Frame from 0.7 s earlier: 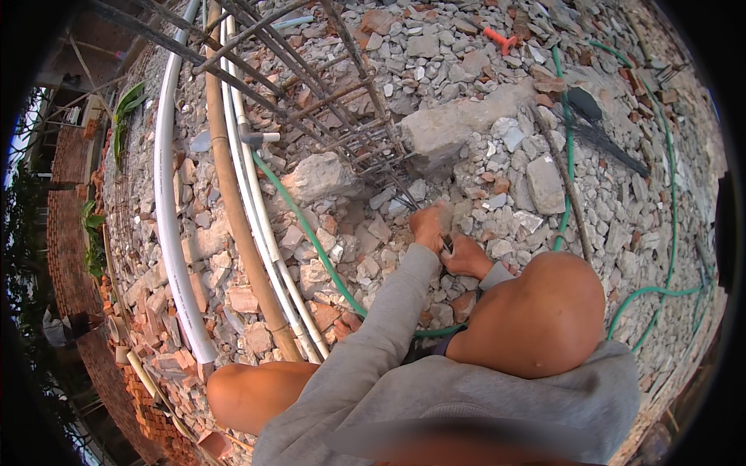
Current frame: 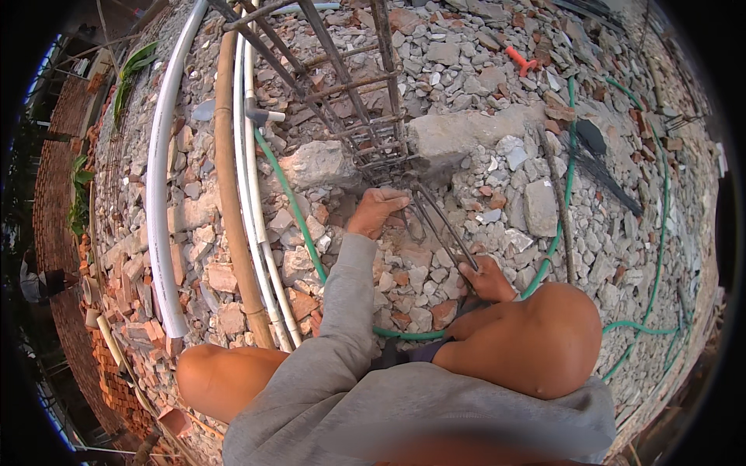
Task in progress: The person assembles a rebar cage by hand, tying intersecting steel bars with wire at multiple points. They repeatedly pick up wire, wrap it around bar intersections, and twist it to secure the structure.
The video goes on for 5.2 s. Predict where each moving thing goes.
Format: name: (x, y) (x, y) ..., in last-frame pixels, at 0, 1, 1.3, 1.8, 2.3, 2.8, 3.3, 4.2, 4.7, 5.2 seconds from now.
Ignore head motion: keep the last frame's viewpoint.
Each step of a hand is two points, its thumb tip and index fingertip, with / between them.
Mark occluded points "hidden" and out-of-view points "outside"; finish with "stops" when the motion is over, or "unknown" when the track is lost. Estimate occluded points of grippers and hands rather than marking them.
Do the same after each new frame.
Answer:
long-handled steel pincers: (443, 226) (598, 243) stops
thin piece of tie wire: (409, 218) (489, 213) (462, 209) (459, 212) (430, 207) (419, 211) (418, 211) (396, 200) (385, 202) (406, 210)
left hand: (404, 201)/(407, 199) (470, 199)/(476, 195) (430, 194)/(436, 184) (440, 220)/(436, 216) (403, 197)/(400, 192) (406, 213)/(406, 202) (395, 209)/(401, 210) (350, 178)/(337, 164) (348, 168)/(339, 158) (377, 203)/(374, 199)
right hand: (460, 267)/(457, 269) (500, 205)/(495, 205) (497, 185)/(493, 194) (481, 209)/(482, 205) (459, 211)/(460, 207) (435, 225)/(440, 225) (443, 220)/(442, 215) (449, 209)/(439, 213) (432, 218)/(422, 217) (436, 229)/(427, 235)

